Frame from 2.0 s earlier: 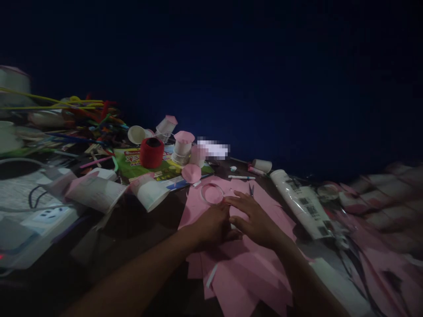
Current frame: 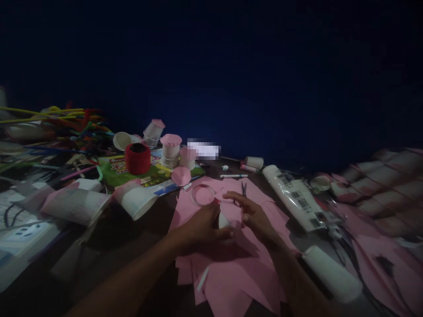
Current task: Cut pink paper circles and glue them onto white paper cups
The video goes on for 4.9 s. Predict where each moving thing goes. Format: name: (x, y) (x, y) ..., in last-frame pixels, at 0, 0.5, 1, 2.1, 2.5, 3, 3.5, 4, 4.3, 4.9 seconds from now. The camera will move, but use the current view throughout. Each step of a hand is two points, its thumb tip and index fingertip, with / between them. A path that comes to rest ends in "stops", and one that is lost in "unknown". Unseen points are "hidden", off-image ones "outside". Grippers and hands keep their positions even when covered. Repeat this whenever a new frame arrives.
white paper cup: (229, 223) (230, 221) (233, 231) (227, 225) (225, 220) (226, 223) (228, 226) stops
pink paper cone: (231, 210) (228, 197) (239, 209) (235, 202) (231, 195) (230, 199) (241, 197) (236, 200) (237, 202) (234, 206)
right hand: (241, 217)/(227, 198) (278, 193)/(248, 180) (260, 195)/(230, 190) (273, 192)/(235, 185) (240, 208)/(236, 193) (239, 203)/(234, 199) (249, 192)/(245, 195) (243, 202)/(239, 201) (242, 201)/(242, 205) (251, 204)/(242, 210)

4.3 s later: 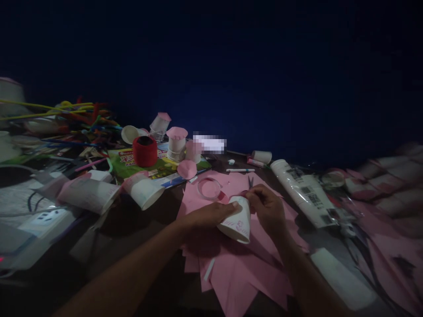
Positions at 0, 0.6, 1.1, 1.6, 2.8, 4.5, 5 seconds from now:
white paper cup: (236, 220) (235, 219) (234, 216) (231, 212) (240, 230) (195, 150) (185, 135)
pink paper cone: (244, 195) (241, 199) (238, 197) (235, 197) (245, 206) (188, 127) (181, 118)
left hand: (240, 203)/(237, 220) (242, 211)/(238, 213) (242, 213)/(233, 210) (241, 215)/(227, 212) (243, 213)/(241, 228) (195, 143)/(188, 141) unknown
right hand: (248, 194)/(249, 197) (258, 197)/(249, 203) (244, 201)/(236, 189) (242, 200)/(233, 187) (263, 201)/(234, 197) (283, 187)/(258, 175) (279, 186)/(256, 177)

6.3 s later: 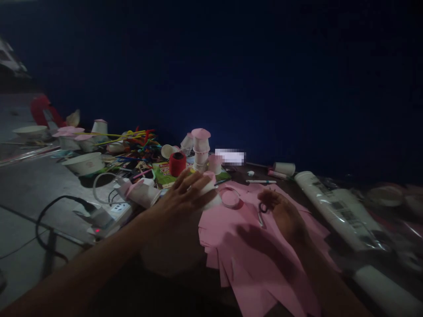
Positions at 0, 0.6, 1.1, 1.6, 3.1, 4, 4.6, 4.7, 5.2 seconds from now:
white paper cup with pink top: (209, 191) (233, 201) (253, 208) (213, 163) (218, 158) (245, 176) stops
pink paper cone: (209, 178) (209, 178) (209, 178) (209, 178) (209, 178) (198, 184) (248, 207) (252, 209) (251, 203)
left hand: (194, 201)/(215, 193) (223, 205)/(242, 200) (242, 208)/(236, 173) (212, 158)/(207, 147) (226, 157)/(225, 138) (192, 178)/(195, 171) (242, 202)/(242, 196) (243, 204)/(243, 198) (235, 198)/(236, 194)
right hand: (281, 198)/(267, 192) (267, 212)/(251, 196) (257, 219)/(253, 194) (265, 219)/(258, 191) (267, 209)/(254, 195) (266, 207)/(254, 197) (252, 210)/(251, 195) (253, 209)/(250, 197) (262, 203)/(258, 197)

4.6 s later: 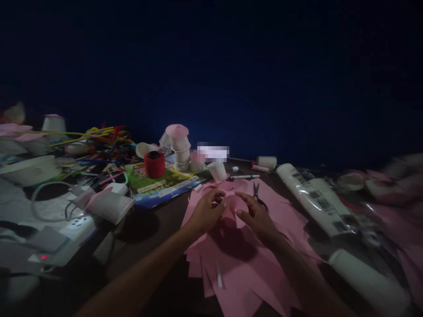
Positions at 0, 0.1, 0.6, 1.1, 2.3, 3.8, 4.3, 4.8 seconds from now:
white paper cup: (180, 142) (180, 142) (180, 142) (180, 142) (180, 142) (221, 189) (210, 185) (211, 186)
pink paper cone: (233, 207) (237, 209) (236, 202) (239, 200) (239, 199) hidden (247, 203) (247, 203)
left hand: (226, 203)/(226, 196) (228, 205)/(228, 198) (218, 199)/(220, 194) (214, 195)/(218, 187) (182, 202)/(174, 174) (224, 206)/(222, 178) (212, 194)/(209, 174) (213, 194)/(210, 173)
right hand: (237, 210)/(236, 194) (237, 209)/(234, 196) (247, 202)/(243, 196) (249, 199)/(247, 194) (232, 202)/(232, 182) (221, 205)/(225, 184) (256, 174)/(256, 164) unknown

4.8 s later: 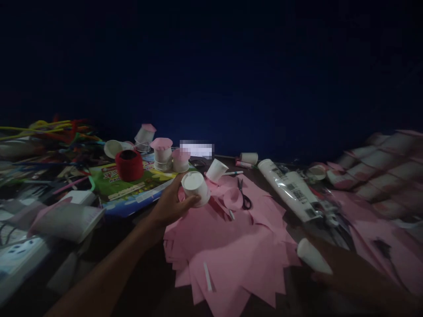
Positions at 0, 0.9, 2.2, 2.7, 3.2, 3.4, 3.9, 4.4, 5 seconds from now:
white paper cup: (196, 188) (180, 175) (202, 218) (200, 221) (197, 221) (196, 221) (198, 222) (195, 219) (201, 210)
white paper cup with pink top: (215, 172) (215, 172) (209, 136) (178, 140) (148, 143) (124, 149) stops
white paper cup: (181, 162) (181, 162) (181, 162) (181, 162) (181, 162) (181, 162) (179, 167) (173, 159) (165, 151)
pink paper cone: (181, 154) (181, 154) (181, 154) (181, 154) (181, 154) (181, 154) (181, 159) (169, 152) (178, 165)
left hand: (198, 196)/(194, 173) (180, 179)/(177, 162) (203, 222)/(211, 205) (202, 224)/(210, 209) (201, 224)/(209, 210) (200, 223)/(209, 210) (203, 224)/(210, 209) (199, 222)/(210, 209) (204, 218)/(208, 198)

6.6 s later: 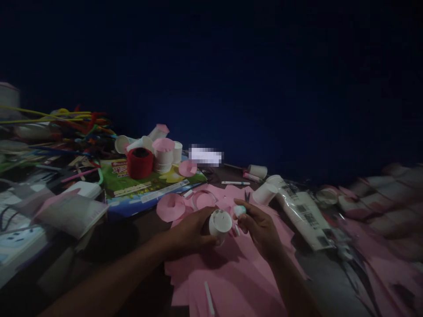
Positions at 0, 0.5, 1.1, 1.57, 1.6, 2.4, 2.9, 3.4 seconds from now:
small glue bottle: (239, 210) (238, 213) (236, 216) (243, 210) (247, 208) (237, 218) (244, 215) (237, 221)

